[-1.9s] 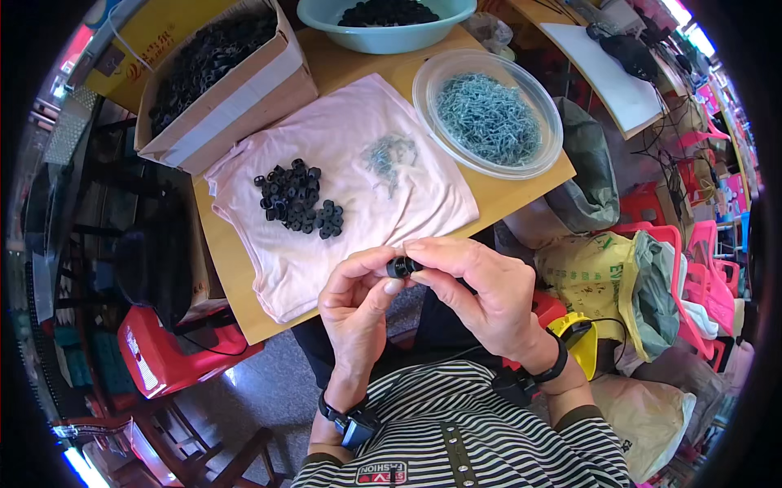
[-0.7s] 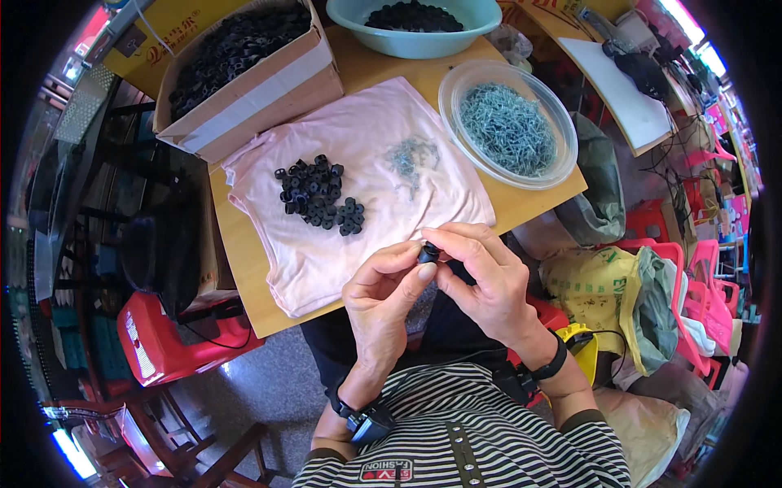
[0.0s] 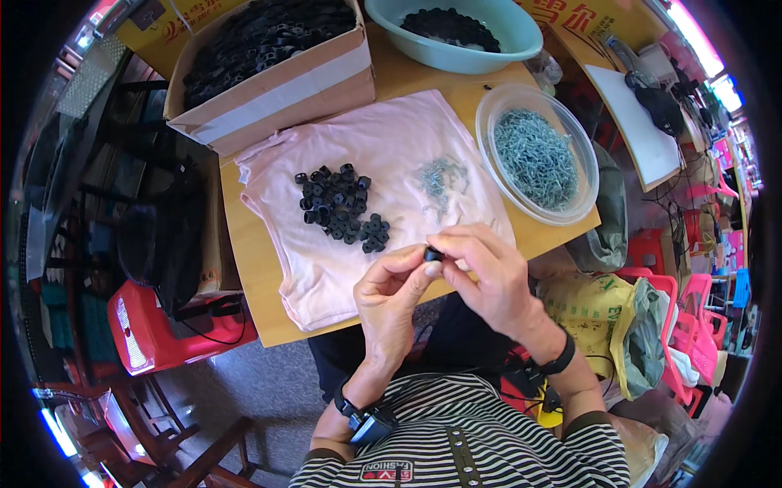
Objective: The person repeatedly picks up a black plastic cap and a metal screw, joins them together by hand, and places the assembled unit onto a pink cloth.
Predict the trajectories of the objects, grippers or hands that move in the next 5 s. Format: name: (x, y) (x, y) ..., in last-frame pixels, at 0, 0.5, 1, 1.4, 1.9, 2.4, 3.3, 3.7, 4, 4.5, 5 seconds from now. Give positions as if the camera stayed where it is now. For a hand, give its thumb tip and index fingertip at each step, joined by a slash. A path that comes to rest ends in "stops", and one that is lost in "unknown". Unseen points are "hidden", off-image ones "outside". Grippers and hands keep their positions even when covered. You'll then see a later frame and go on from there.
black plastic cap: hidden hidden (369, 179) (392, 203) (416, 256) (397, 243) stops
black plastic washer: hidden hidden hidden hidden hidden (447, 240) (477, 258) (471, 272) (466, 287) (457, 295) (443, 301)
small metal screw: hidden hidden hidden hidden hidden hidden (457, 274) (443, 288) (446, 300) (447, 303) (457, 279)
left hand: (432, 273)/(422, 251) outside (506, 438)/(534, 427) (393, 268)/(384, 239) (415, 268)/(418, 238) (399, 250)/(399, 223) (449, 286)/(446, 276) (434, 302)/(425, 290) (435, 311)/(428, 294) (434, 315)/(433, 300) (430, 318)/(436, 310)
right hand: (447, 263)/(442, 241) (483, 27)/(500, 7) (377, 181)/(374, 168) (400, 214)/(399, 202) (432, 253)/(421, 245) (449, 249)/(451, 237) (490, 263)/(472, 245) (474, 290)/(471, 255) (476, 298)/(469, 270) (472, 297)/(455, 277) (454, 307)/(439, 288)

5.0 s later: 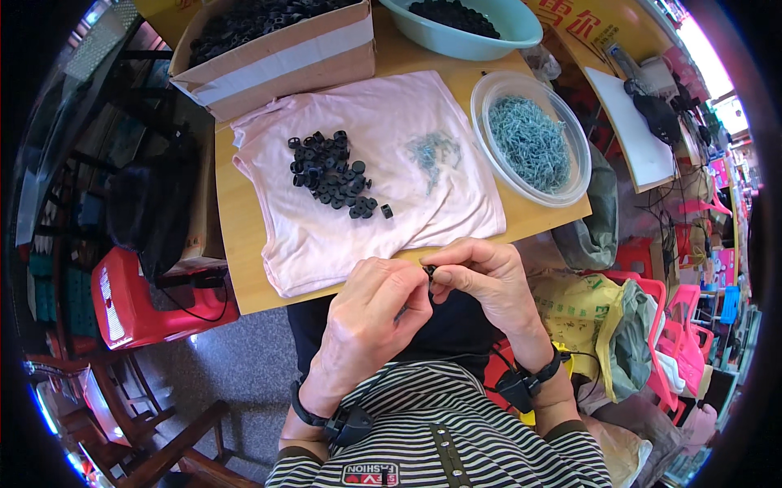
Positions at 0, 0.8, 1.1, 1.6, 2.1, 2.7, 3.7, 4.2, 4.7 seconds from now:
black plastic cap: (386, 211) (383, 217) (417, 238) (420, 258) (437, 261) (433, 254) (424, 268) (434, 267) (440, 266)
black plastic washer: (430, 271) (464, 215) (472, 225) (469, 257) (468, 251) (480, 237) (456, 270) (441, 270) hidden
small metal screw: (446, 247) (460, 218) (467, 230) (461, 262) (457, 254) (472, 240) (446, 270) hidden hidden
left hand: (416, 287)/(423, 275) (384, 225)/(385, 203) (417, 253)/(412, 224) (416, 273)/(407, 240) (435, 281)/(420, 245) (432, 275)/(427, 240) (417, 282)/(417, 249) (426, 286)/(421, 252) (430, 284)/(432, 251)
right hand: (441, 277)/(427, 258) (479, 214)/(457, 203) (492, 225)/(465, 214) (478, 265)/(463, 247) (481, 263)/(470, 239) (503, 236)/(479, 225) (468, 285)/(470, 259) (460, 285)/(460, 260) (460, 283)/(458, 258)

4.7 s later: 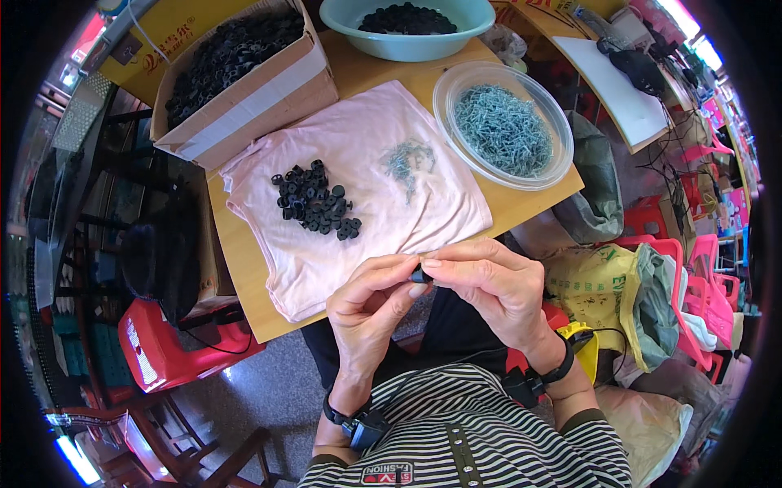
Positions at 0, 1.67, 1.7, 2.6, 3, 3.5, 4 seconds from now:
black plastic cap: (420, 274) (413, 245) (410, 241) (412, 253) (412, 250) (415, 251) (441, 21)
left hand: (418, 292)/(412, 261) (414, 265)/(401, 243) (412, 262)/(399, 239) (411, 273)/(403, 246) (412, 271)/(400, 249) (419, 269)/(407, 249) (307, 267)/(307, 250)
right hand: (443, 287)/(432, 264) (420, 255)/(415, 231) (419, 253)/(412, 228) (435, 261)/(420, 239) (425, 269)/(415, 234) (423, 262)/(418, 240) (438, 32)/(448, 18)

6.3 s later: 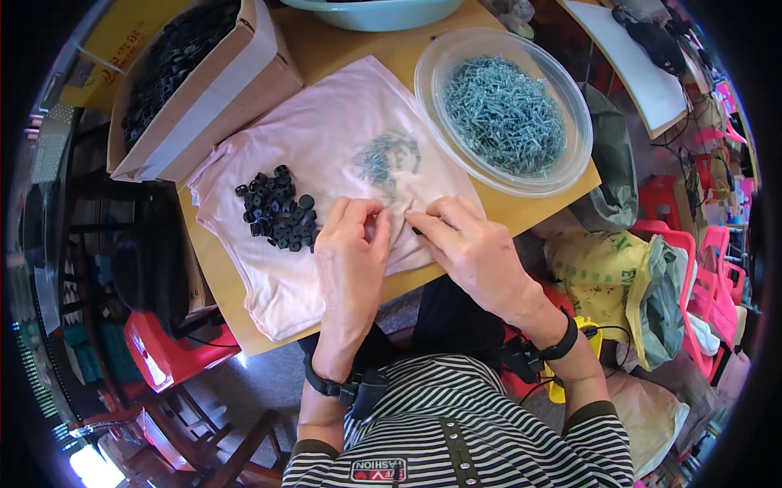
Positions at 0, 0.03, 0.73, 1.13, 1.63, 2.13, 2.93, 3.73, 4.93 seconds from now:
black plastic washer: (417, 229) (417, 229) hidden hidden (422, 224) (428, 253) (406, 288) (416, 226) (409, 298)
small metal screw: hidden hidden (368, 234) (375, 254) (384, 277) (413, 286) (393, 291) (409, 232) (400, 303)
left hand: (385, 216)/(377, 209) (384, 216)/(377, 209) (358, 243)/(352, 234) (348, 251)/(348, 247) (376, 287)/(375, 285) (398, 299)/(396, 291) (389, 305)/(383, 305) (321, 207)/(304, 194) (371, 316)/(352, 289)
right hand: (432, 244)/(420, 217) (431, 245)/(421, 217) (379, 229)/(380, 233) (391, 214)/(390, 203) (431, 237)/(425, 216) (451, 250)/(418, 241) (420, 297)/(401, 273) (432, 227)/(411, 210) (425, 311)/(407, 275)

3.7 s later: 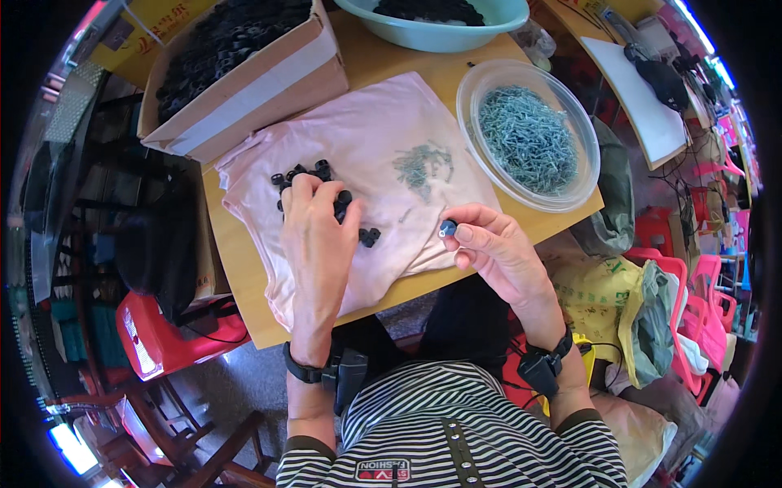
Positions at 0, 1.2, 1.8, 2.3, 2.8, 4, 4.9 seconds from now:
black plastic washer: (448, 228) (452, 286) (503, 268) (445, 295) (436, 289) hidden hidden
small metal screw: (442, 233) (443, 291) (501, 274) (430, 297) hidden hidden hidden
black plastic cap: hidden (411, 288) (420, 294) (411, 290) (423, 290) (429, 281) (415, 246)
left hand: (353, 205)/(339, 190) (409, 305)/(397, 276) (410, 307)/(404, 277) (405, 304)/(399, 273) (413, 306)/(400, 274) (422, 303)/(415, 277) (411, 268)/(402, 248)
right hand: (465, 230)/(444, 214) (466, 299)/(452, 265) (521, 272)/(487, 246) (455, 307)/(452, 280) (444, 303)/(447, 283) (445, 296)/(441, 272) (430, 252)/(427, 232)

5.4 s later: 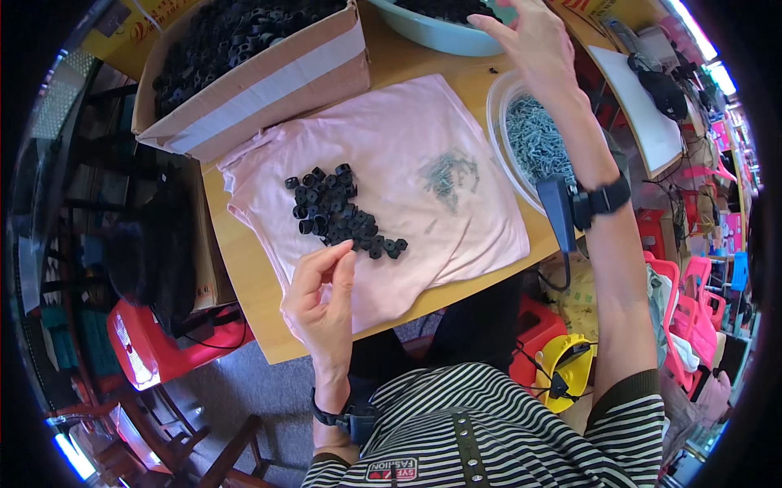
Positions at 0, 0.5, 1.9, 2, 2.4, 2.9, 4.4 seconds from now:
black plastic washer: (401, 245) (397, 244) (486, 283) (486, 288) (473, 295) (467, 293) (525, 257)
small metal screw: hidden hidden (470, 296) (475, 295) (465, 300) hidden (516, 255)
left hand: (344, 257)/(338, 245) (371, 259)/(369, 248) (455, 303)/(452, 301) (460, 306)/(458, 304) (453, 312)/(453, 309) (448, 307)/(452, 303) (431, 285)/(425, 255)
right hand: (481, 16)/outside (411, 253)/(406, 236) (498, 282)/(469, 265) (499, 286)/(472, 269) (486, 293)/(464, 277) (478, 295)/(459, 280) (542, 255)/(516, 239)

